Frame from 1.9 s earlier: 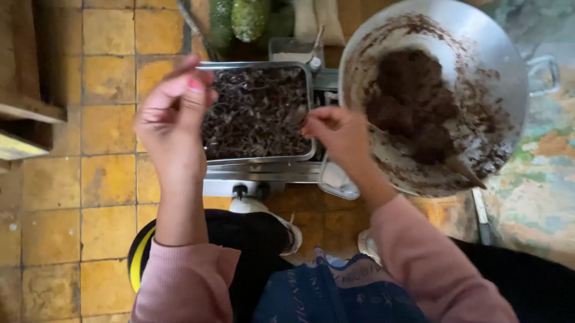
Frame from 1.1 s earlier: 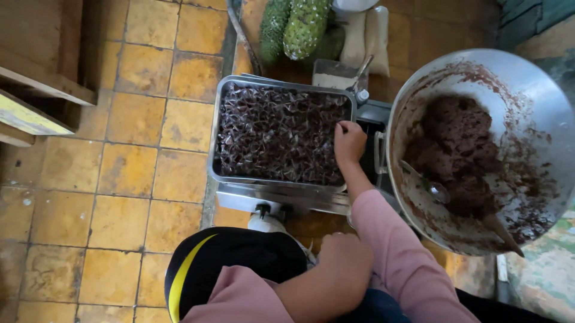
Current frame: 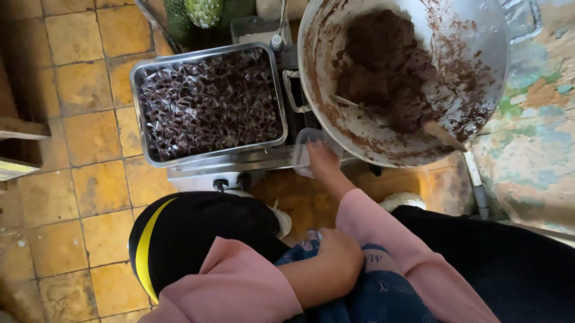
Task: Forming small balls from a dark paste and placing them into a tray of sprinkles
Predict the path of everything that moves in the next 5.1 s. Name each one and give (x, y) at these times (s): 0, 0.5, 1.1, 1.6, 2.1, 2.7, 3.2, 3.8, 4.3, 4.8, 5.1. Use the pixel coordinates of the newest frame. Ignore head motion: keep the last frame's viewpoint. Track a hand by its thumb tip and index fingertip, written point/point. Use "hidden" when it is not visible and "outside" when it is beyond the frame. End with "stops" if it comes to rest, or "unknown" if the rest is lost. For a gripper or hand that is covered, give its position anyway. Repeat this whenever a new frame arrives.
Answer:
metal spoon: (362, 109) (362, 109) (362, 109) (362, 109) (362, 109) (362, 109) (362, 109) (362, 109) (380, 98) (401, 86) (415, 77)
clear plastic wrapper for a paste ball: hidden hidden (313, 145) (321, 148) (357, 132) (356, 113) (376, 151) (388, 149) (356, 90) (361, 65) (384, 66)
left hand: (349, 270)/(347, 259) (345, 255)/(341, 242) (337, 242)/(339, 233) (319, 172)/(322, 136) (358, 148)/(354, 119) (339, 129)/(339, 119) (308, 166)/(299, 162) (335, 180)/(332, 152) (357, 102)/(355, 93) (352, 92)/(342, 90) (372, 85)/(353, 93)
right hand: (310, 165)/(308, 147) (306, 160)/(309, 149) (315, 153)/(312, 152) (333, 157)/(328, 154) (371, 137)/(357, 138) (378, 118)/(372, 123) (398, 151)/(382, 145) (404, 156)/(393, 149) (361, 93)/(356, 101) (349, 103)/(350, 98) (414, 81)/(413, 77)

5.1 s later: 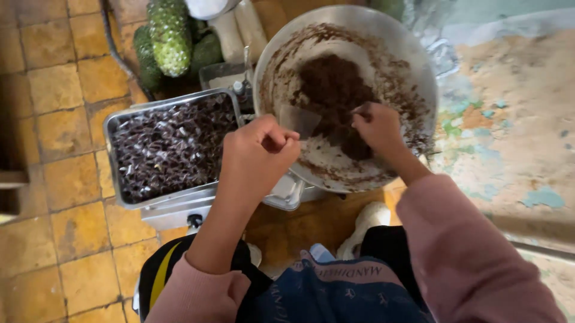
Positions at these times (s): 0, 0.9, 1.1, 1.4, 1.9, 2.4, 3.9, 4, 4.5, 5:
metal spoon: (356, 115) (318, 132) (317, 133) (318, 138) (340, 140) (318, 143) (325, 146) (327, 147) (351, 125) (355, 134)
clear plastic wrapper for a paste ball: (300, 122) (299, 124) (292, 122) (289, 127) (298, 130) (291, 126) stops
left hand: (294, 137)/(278, 146) (290, 132)/(293, 126) (287, 133)/(290, 124) (279, 128)/(285, 120) (287, 131)/(289, 121) (282, 127)/(288, 118) (278, 127)/(296, 128) (278, 128)/(292, 124) (286, 130)/(300, 120) (285, 134)/(294, 118)
right hand: (357, 117)/(357, 113) (325, 147)/(325, 137) (322, 149)/(320, 139) (325, 149)/(321, 140) (365, 132)/(358, 131) (320, 155)/(316, 148) (341, 193)/(337, 178) (343, 193)/(337, 179) (348, 196)/(355, 154) (369, 173)/(360, 166)

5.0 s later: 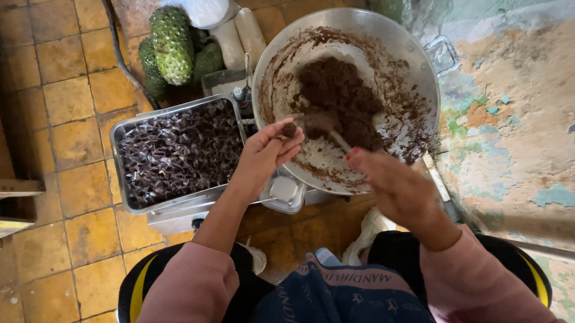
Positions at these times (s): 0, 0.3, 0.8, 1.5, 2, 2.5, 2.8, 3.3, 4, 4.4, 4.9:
metal spoon: (332, 133) (335, 142) (324, 164) (327, 153) stops
clear plastic wrapper for a paste ball: (290, 129) (289, 128) (305, 140) (321, 163) (324, 168) (330, 167) (331, 168) (331, 159) (330, 169) (333, 174) (335, 170)
left hand: (282, 136)/(291, 120) (282, 137)/(291, 122) (296, 141)/(308, 130) (308, 165)/(325, 155) (318, 171)/(333, 160) (332, 177)/(333, 164) (331, 175)/(338, 168) (317, 157)/(326, 150) (320, 165)/(327, 162) (324, 172)/(331, 166) (323, 175)/(329, 147)
right hand: (364, 173)/(354, 166) (343, 166)/(336, 152) (334, 199)/(322, 179) (334, 170)/(335, 163) (332, 169)/(338, 164) (337, 169)/(335, 158) (339, 170)/(336, 162) (352, 175)/(344, 159) (347, 169)/(346, 166) (341, 178)/(341, 173) (342, 179)/(339, 168)

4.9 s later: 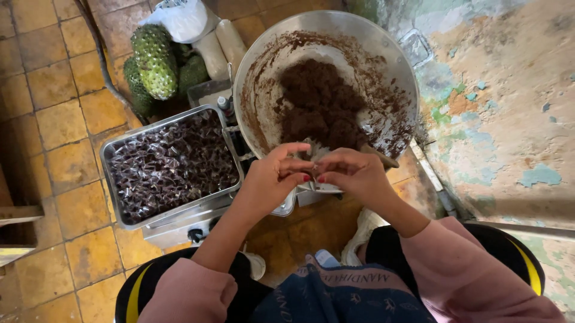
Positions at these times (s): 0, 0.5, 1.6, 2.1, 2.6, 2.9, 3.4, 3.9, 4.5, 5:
clear plastic wrapper for a paste ball: (315, 170) (310, 172) (316, 172) (317, 171) (319, 169) (319, 174) (314, 179) (313, 175) (310, 173) (281, 176)
left hand: (304, 175)/(308, 148) (307, 175)/(298, 145) (304, 174)/(306, 163) (315, 185)/(307, 165) (310, 178)/(310, 169) (307, 180)/(309, 175) (304, 181)/(306, 178) (304, 177)/(310, 170) (302, 177)/(306, 168) (269, 180)/(274, 172)
right hand: (324, 178)/(320, 167) (319, 179)/(316, 172) (333, 176)/(329, 176) (325, 172)/(327, 170) (325, 178)/(325, 162) (327, 182)/(326, 170) (321, 178)/(323, 176) (323, 181)/(320, 173) (319, 180)/(320, 172) (286, 181)/(289, 170)

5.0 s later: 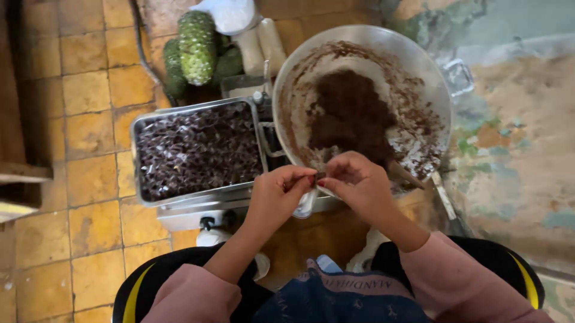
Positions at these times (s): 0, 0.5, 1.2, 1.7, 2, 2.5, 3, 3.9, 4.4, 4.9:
clear plastic wrapper for a paste ball: (320, 177) (258, 185) (250, 141) (253, 132) hidden hidden hidden hidden hidden hidden
clear plastic wrapper for a paste ball: hidden hidden hidden hidden hidden hidden hidden (295, 183) (307, 186) (332, 176)
left hand: (308, 179)/(313, 172) (258, 188)/(247, 179) (308, 271)/(304, 267) (319, 274)/(316, 267) (324, 289)/(321, 279) (342, 314)/(342, 299) (342, 302)/(342, 281) (330, 288)/(329, 271) (288, 197)/(285, 188) (323, 172)/(323, 172)
right hand: (324, 183)/(329, 172) (269, 189)/(266, 181) (249, 138)/(252, 135) (251, 132)/(253, 127) (246, 190)/(243, 187) (292, 199)/(293, 186) (292, 190)/(291, 190) (298, 187)/(298, 190) (323, 184)/(321, 184) (362, 177)/(358, 174)

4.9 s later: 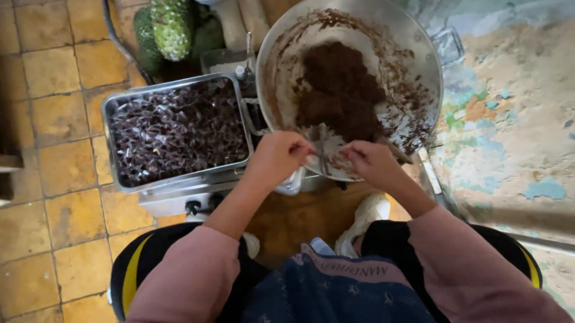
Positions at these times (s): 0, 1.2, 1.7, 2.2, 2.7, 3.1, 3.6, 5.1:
metal spoon: (322, 146) (316, 113) (311, 128) (355, 117) (337, 125) (348, 120) (351, 121) (349, 139)
clear plastic wrapper for a paste ball: (319, 155) (293, 118) (283, 115) (304, 110) (309, 111) (309, 112) (310, 113) (312, 121)
left hand: (308, 151)/(309, 151) (288, 117)/(281, 105) (271, 110)/(277, 103) (296, 119)/(302, 110) (295, 114)/(306, 115) (292, 111)/(302, 107) (293, 116)/(306, 108) (309, 135)/(317, 120)
right hand: (350, 155)/(345, 153) (324, 127)/(321, 115) (331, 132)/(323, 130) (388, 126)/(375, 123) (353, 164)/(342, 148) (369, 155)/(360, 141) (368, 158)/(362, 148) (372, 180)/(357, 164)

